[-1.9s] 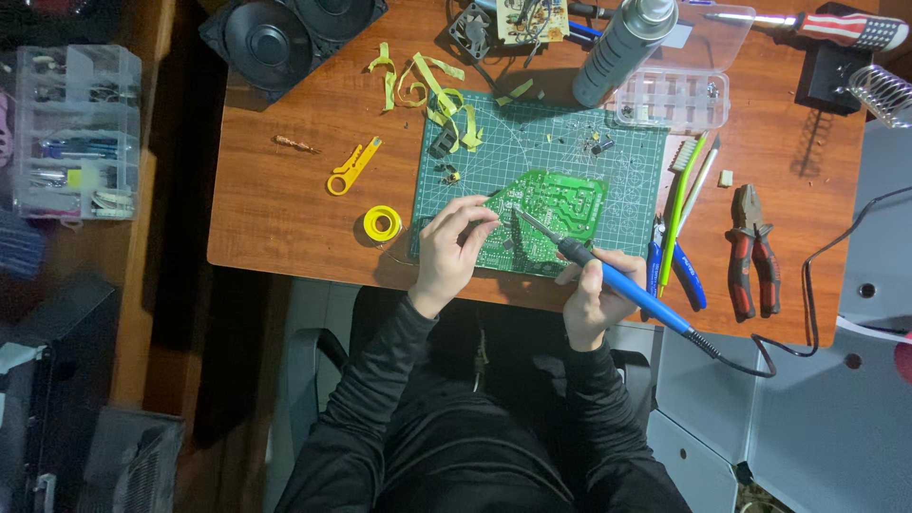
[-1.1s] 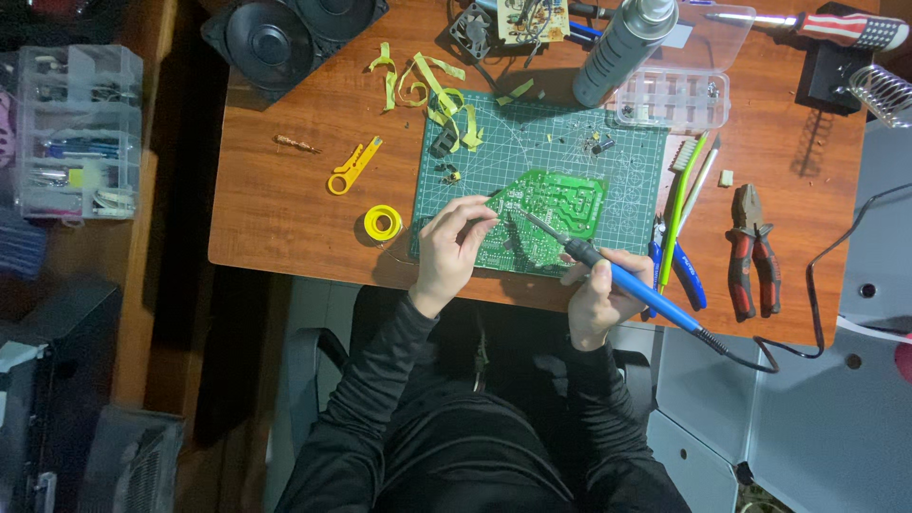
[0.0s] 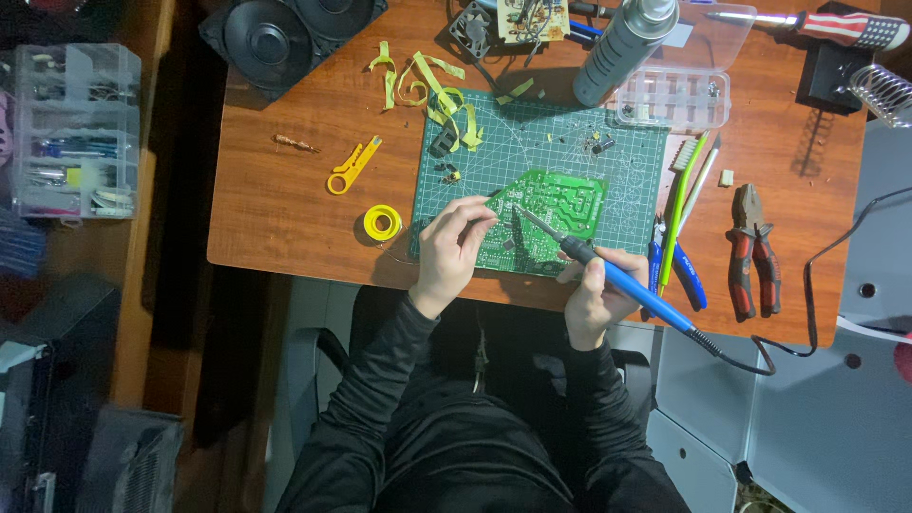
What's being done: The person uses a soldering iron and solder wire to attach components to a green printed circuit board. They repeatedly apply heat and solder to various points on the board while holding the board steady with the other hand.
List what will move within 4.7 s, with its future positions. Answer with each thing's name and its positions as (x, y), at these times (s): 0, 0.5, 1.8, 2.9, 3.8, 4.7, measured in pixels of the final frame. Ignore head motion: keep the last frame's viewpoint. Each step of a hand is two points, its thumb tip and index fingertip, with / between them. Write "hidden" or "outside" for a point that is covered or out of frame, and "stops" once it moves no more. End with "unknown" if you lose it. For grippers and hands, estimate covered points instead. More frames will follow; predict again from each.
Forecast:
blue soldering iron: (606, 269) (609, 270) (614, 269) (615, 267) (635, 260) (592, 282)
right hand: (596, 256)/(598, 252) (599, 257)/(602, 250) (602, 257)/(601, 252) (604, 251)/(602, 249) (639, 250)/(622, 257) (579, 270)/(592, 268)

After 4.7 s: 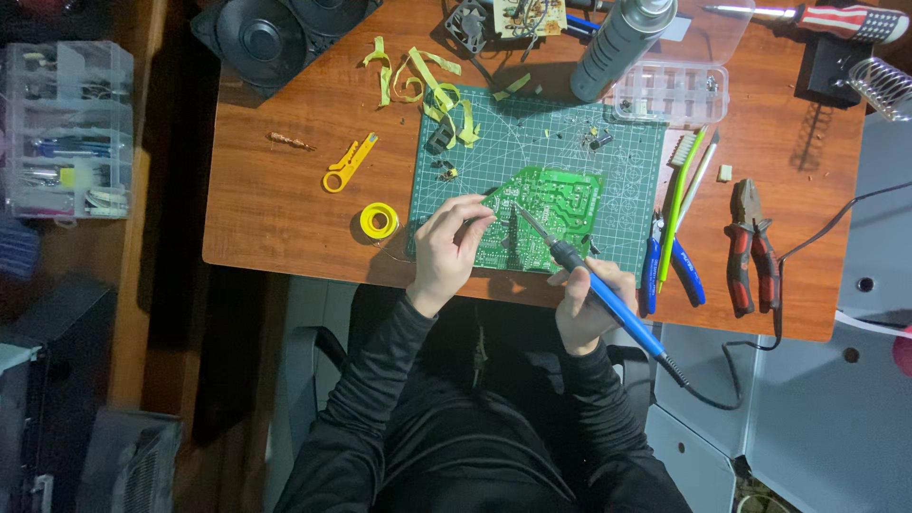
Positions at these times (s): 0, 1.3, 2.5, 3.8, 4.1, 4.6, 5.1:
right hand: (576, 267)/(589, 265) (558, 273)/(572, 272) (560, 273)/(574, 269) (577, 271)/(585, 268) (573, 271)/(583, 268) stops

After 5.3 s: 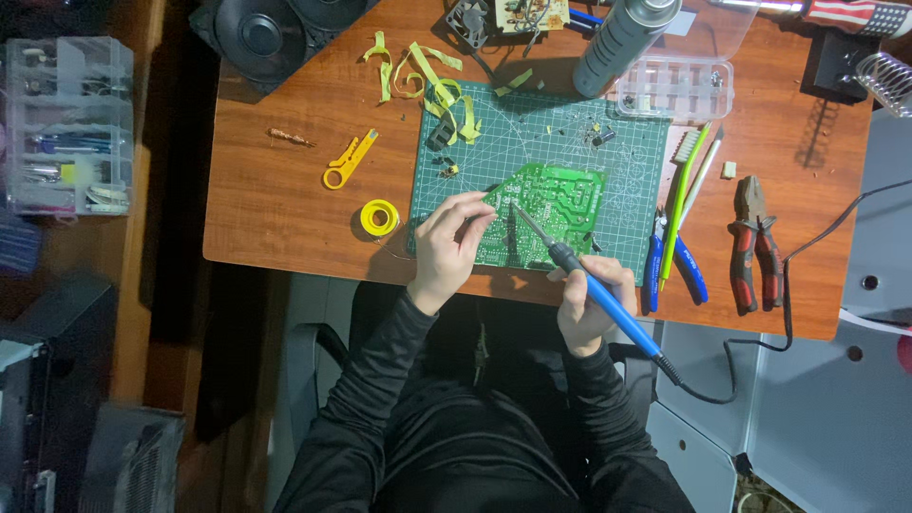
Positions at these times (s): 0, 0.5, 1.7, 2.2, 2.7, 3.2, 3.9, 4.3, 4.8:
blue soldering iron: (587, 281) (592, 279) (588, 282) (586, 283) (607, 279) (617, 273) (623, 269) (629, 269) (637, 270)
thin solder wire: (497, 211) (498, 212) (499, 212) (499, 213) (499, 213) (502, 216) (504, 216) (501, 220) (507, 229)
right hand: (573, 266)/(582, 264) (583, 267)/(591, 264) (570, 270)/(582, 267) (574, 269)/(581, 264) (599, 268)/(601, 264) (610, 263)/(609, 259) (614, 253)/(616, 250) (624, 256)/(621, 254) (637, 257)/(630, 255)

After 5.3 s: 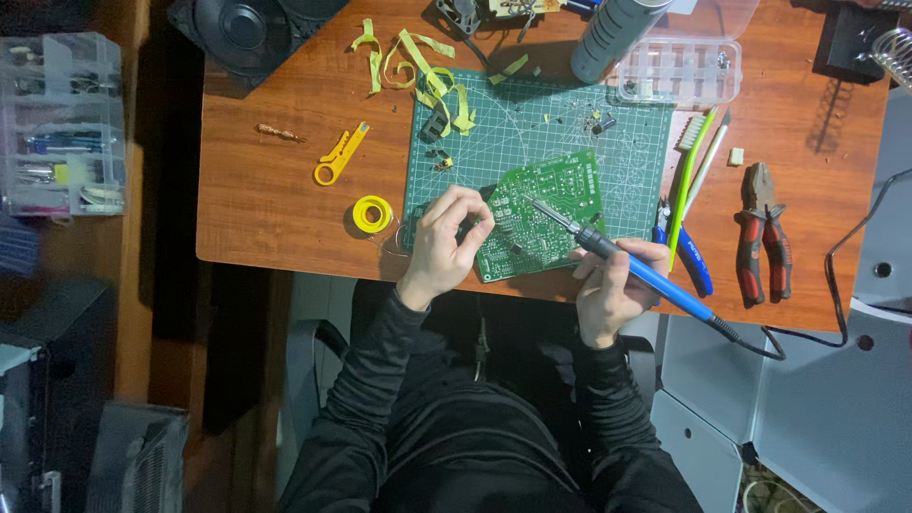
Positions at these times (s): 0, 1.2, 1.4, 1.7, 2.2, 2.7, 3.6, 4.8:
blue soldering iron: (628, 262) (652, 236) (665, 240) (661, 234) (643, 249) (639, 250) (628, 254) (628, 256)
thin solder wire: (493, 222) (510, 184) (524, 175) (514, 171) (504, 200) stops
left hand: (492, 218)/(489, 222) (503, 183)/(502, 187) (517, 173)/(518, 176) (508, 170)/(511, 173) (500, 198)/(496, 204) (501, 195)/(498, 199) stops
right hand: (622, 251)/(622, 245) (663, 235)/(646, 220) (676, 241)/(656, 224) (670, 235)/(650, 218) (645, 243)/(630, 232) (641, 242)/(622, 231) (622, 243)/(606, 236) (621, 246)/(609, 239)

